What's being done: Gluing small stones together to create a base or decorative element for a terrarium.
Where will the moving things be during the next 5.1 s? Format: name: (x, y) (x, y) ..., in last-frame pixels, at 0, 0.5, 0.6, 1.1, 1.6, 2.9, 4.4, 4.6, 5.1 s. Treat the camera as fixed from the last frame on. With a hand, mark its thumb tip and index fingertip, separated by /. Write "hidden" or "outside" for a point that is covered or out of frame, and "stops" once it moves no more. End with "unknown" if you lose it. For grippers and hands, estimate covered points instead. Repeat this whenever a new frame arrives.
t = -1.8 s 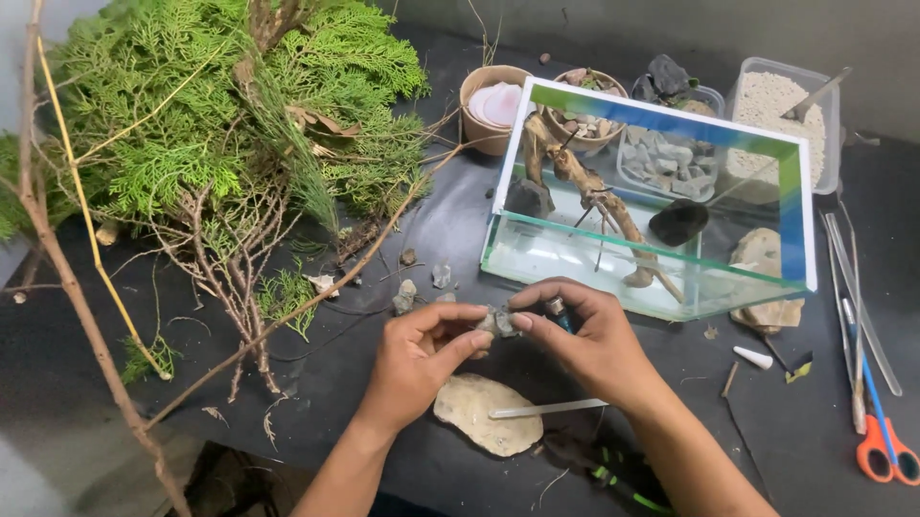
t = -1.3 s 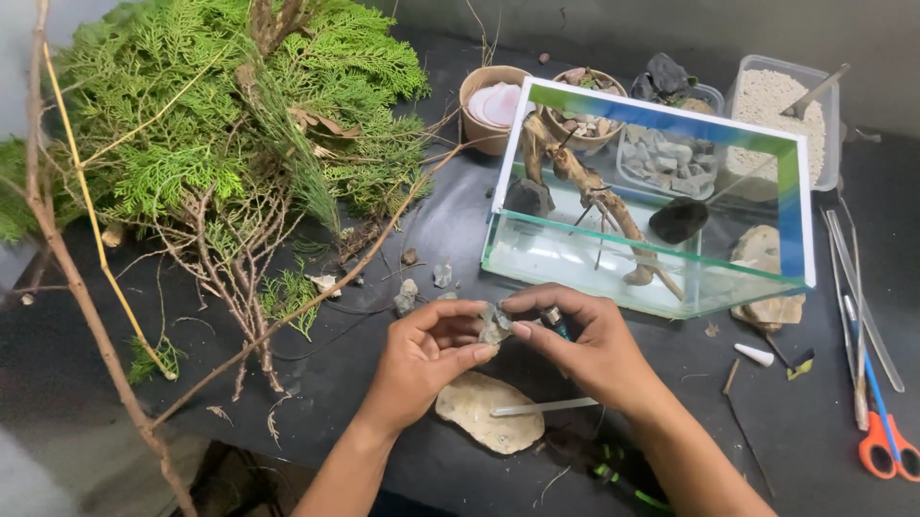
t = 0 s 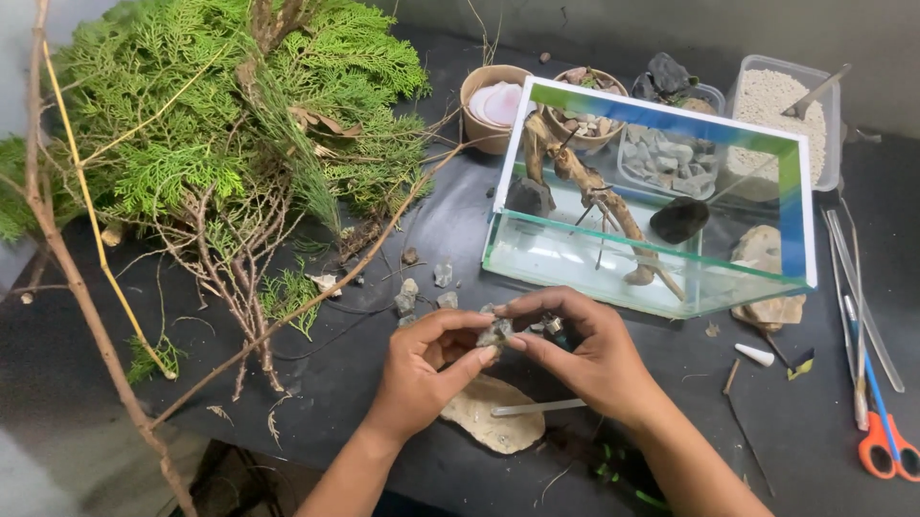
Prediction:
blue lighter: (553, 329) (550, 334) (551, 335) (549, 345) (550, 336) (592, 328) (611, 329) (611, 329) (472, 357)
white hot glue stick: (542, 406) (542, 406) (542, 406) (542, 406) (542, 406) (542, 406) (535, 407) (584, 359) (600, 339)
small pale grey stone: (489, 337) (484, 340) (485, 345) (480, 354) (485, 339) (490, 335) (504, 356) stops
small darker grey stone: (503, 330) (498, 337) (498, 342) (495, 352) (500, 333) (562, 321) (539, 360) stops
left hand: (492, 353)/(493, 325) (497, 360)/(489, 333) (497, 360)/(487, 336) (491, 362)/(484, 344) (475, 342)/(492, 324) (479, 341)/(489, 317) (499, 361)/(502, 357) (501, 358)/(503, 351) (502, 352)/(509, 331)
right hand: (515, 340)/(512, 311) (513, 343)/(512, 331) (510, 346)/(515, 326) (512, 359)/(516, 322) (513, 342)/(504, 320) (544, 340)/(536, 311) (556, 407)/(558, 402) (596, 376)/(588, 361) (605, 359)/(597, 324)

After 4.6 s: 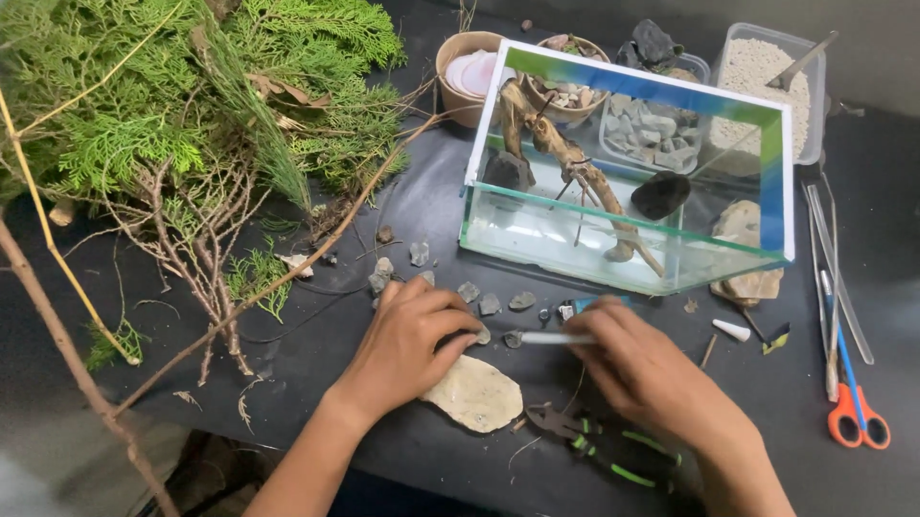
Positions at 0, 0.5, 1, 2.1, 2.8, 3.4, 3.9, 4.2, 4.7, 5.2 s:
blue lighter: (578, 307) (443, 339) (495, 336) (468, 353) (483, 338) (463, 344) (453, 334) stops
white hot glue stick: (558, 339) (576, 318) (580, 325) (556, 347) (562, 362) (515, 336) (500, 331) (497, 338) (491, 339) (488, 340)
left hand: (478, 339)/(480, 332) (476, 334)/(484, 311) (509, 348)/(510, 324) (460, 337)/(464, 365) (478, 344)/(482, 338) (458, 327)/(456, 358) (457, 325)/(453, 354) (450, 325)/(453, 355) stops
right hand: (573, 356)/(566, 341) (582, 339)/(575, 303) (546, 348)/(533, 325) (516, 371)/(513, 326) (523, 359)/(524, 359) (534, 346)/(524, 322) (533, 340)/(520, 323) (525, 342)/(514, 330) (519, 344)/(512, 332) (518, 346)/(512, 334)

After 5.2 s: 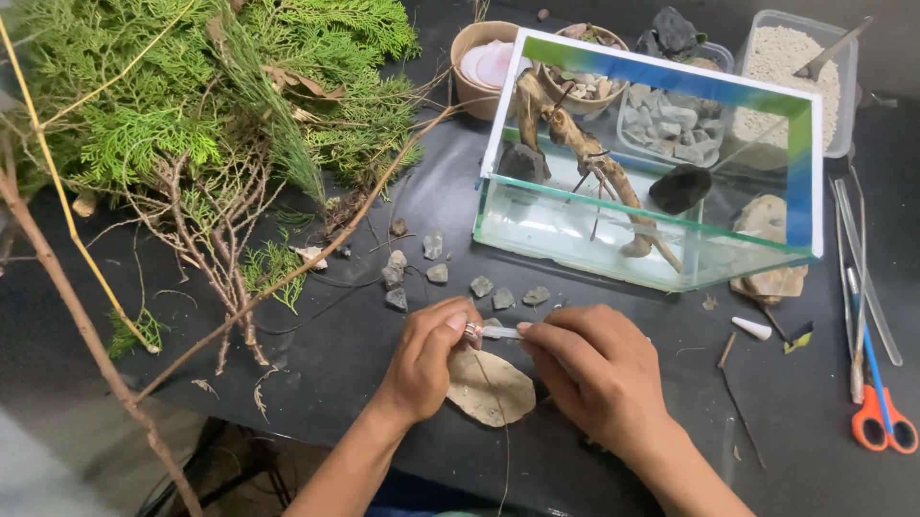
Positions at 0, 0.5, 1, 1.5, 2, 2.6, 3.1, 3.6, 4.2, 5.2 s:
white hot glue stick: (505, 333) (501, 335) (501, 337) (502, 337) (501, 335) (500, 335) (499, 334) (499, 337) (502, 338) (552, 308)
left hand: (460, 317)/(473, 348) (461, 316)/(473, 350) (460, 317)/(474, 351) (461, 317)/(475, 351) (461, 317)/(471, 350) (461, 315)/(473, 350) (460, 316)/(472, 350) (460, 315)/(472, 350) (461, 316)/(474, 350) (488, 341)/(491, 307)
right hand: (531, 340)/(526, 328) (527, 340)/(521, 329) (529, 343)/(519, 328) (526, 345)/(519, 326) (526, 345)/(519, 326) (526, 341)/(520, 329) (536, 340)/(520, 334) (525, 345)/(517, 328) (523, 349)/(518, 325) (577, 321)/(557, 296)

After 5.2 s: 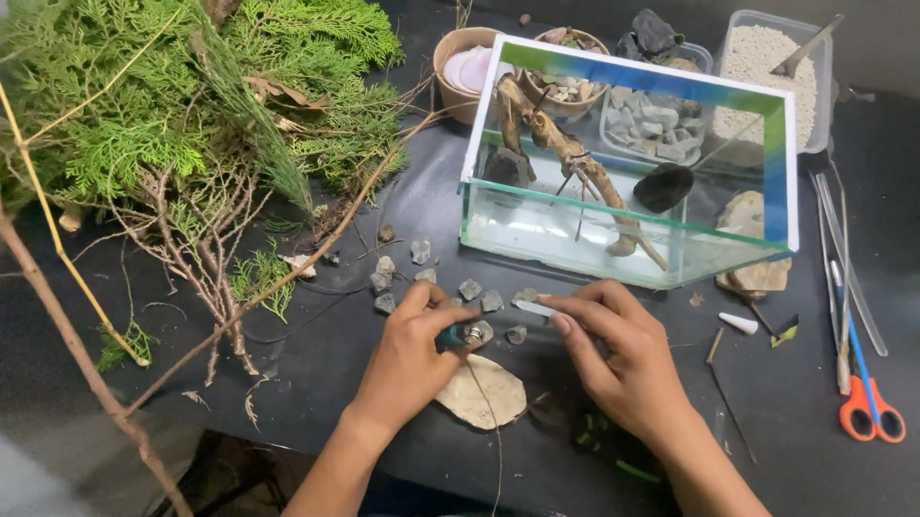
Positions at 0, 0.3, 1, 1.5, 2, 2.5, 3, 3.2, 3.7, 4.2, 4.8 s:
blue lighter: (460, 336) (457, 331) (444, 336) (443, 340) (433, 333) (418, 329) (437, 339) stops
white hot glue stick: (536, 309) (543, 315) (510, 330) (509, 330) (528, 326) (527, 335) (573, 308) (562, 315) (555, 320) (551, 321) (547, 321)
left hand: (476, 344)/(478, 310) (475, 340)/(480, 327) (489, 341)/(490, 325) (489, 345)/(487, 333) (480, 336)/(476, 323) (481, 330)/(474, 311) (490, 340)/(483, 326) (494, 345)/(486, 331) (492, 349)/(483, 343) stops
right hand: (560, 321)/(541, 296) (550, 331)/(537, 305) (537, 333)/(529, 322) (550, 317)/(527, 321) (554, 320)/(531, 321) (527, 347)/(516, 325) (533, 335)/(527, 319) (525, 342)/(521, 325) (520, 338)/(515, 330) stops

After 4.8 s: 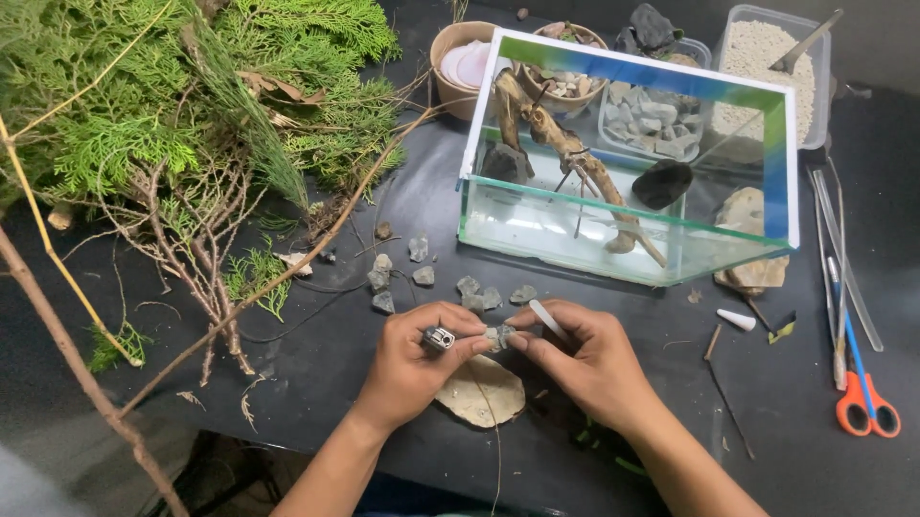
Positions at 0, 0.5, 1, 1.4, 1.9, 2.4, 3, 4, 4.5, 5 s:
white hot glue stick: (548, 319) (554, 325) (554, 321) (550, 322) (561, 326) (567, 336) (566, 361) (562, 342) (561, 340) (559, 330)
left hand: (489, 344)/(479, 339) (491, 346)/(481, 340) (494, 345)/(490, 332) (494, 344)/(484, 334) (485, 345)/(481, 336) (493, 352)/(482, 338) (484, 347)/(476, 347) (499, 365)/(480, 346) (499, 360)/(485, 343) (488, 347)/(477, 329)
right hand: (514, 338)/(512, 333) (519, 338)/(513, 328) (522, 332)/(514, 322) (520, 333)/(511, 320) (519, 344)/(517, 320) (523, 348)/(521, 335) (527, 354)/(522, 352) (519, 355)/(517, 338) (520, 350)/(517, 334) (538, 333)/(515, 312)

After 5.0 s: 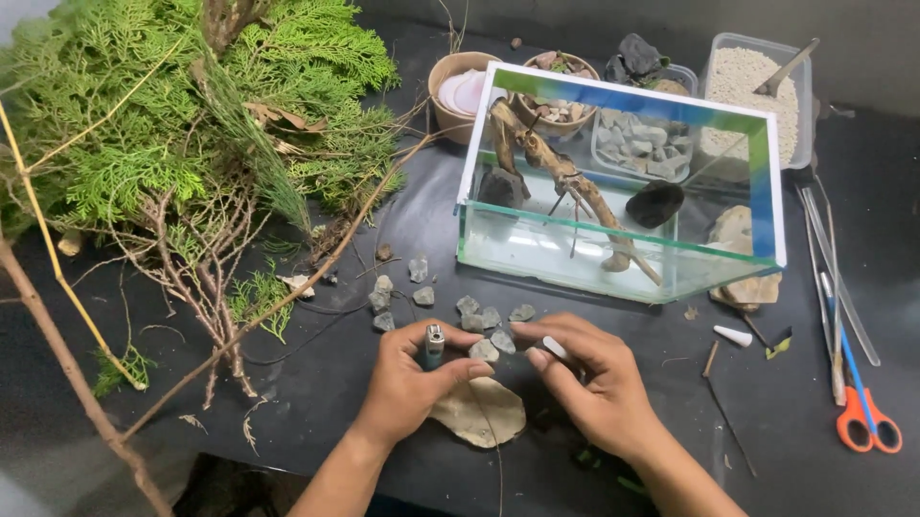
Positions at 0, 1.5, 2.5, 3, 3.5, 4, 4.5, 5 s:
blue lighter: (434, 346) (440, 375) (445, 383) (443, 383) (443, 383) (444, 384) (443, 382) (432, 375)
white hot glue stick: (556, 349) (563, 358) (563, 372) (567, 361) (564, 364) (565, 364) (561, 363) (568, 336)
small pale grey stone: (483, 352) (487, 368) (492, 369) (496, 368) (495, 372) (496, 373) (495, 372) (484, 362)
small darker grey stone: (503, 342) (506, 362) (507, 364) (510, 362) (510, 368) (510, 370) (509, 369) (504, 361)
left hand: (487, 366)/(476, 348) (501, 388)/(472, 368) (494, 376)/(481, 374) (504, 385)/(491, 369) (501, 385)/(490, 373) (501, 388)/(491, 372) (500, 385)/(489, 372) (495, 382)/(477, 363)
right hand: (535, 352)/(513, 331) (519, 371)/(517, 360) (519, 377)/(518, 368) (521, 376)/(520, 360) (519, 376)/(519, 363) (518, 379)/(519, 363) (517, 377)/(517, 363) (559, 345)/(530, 317)

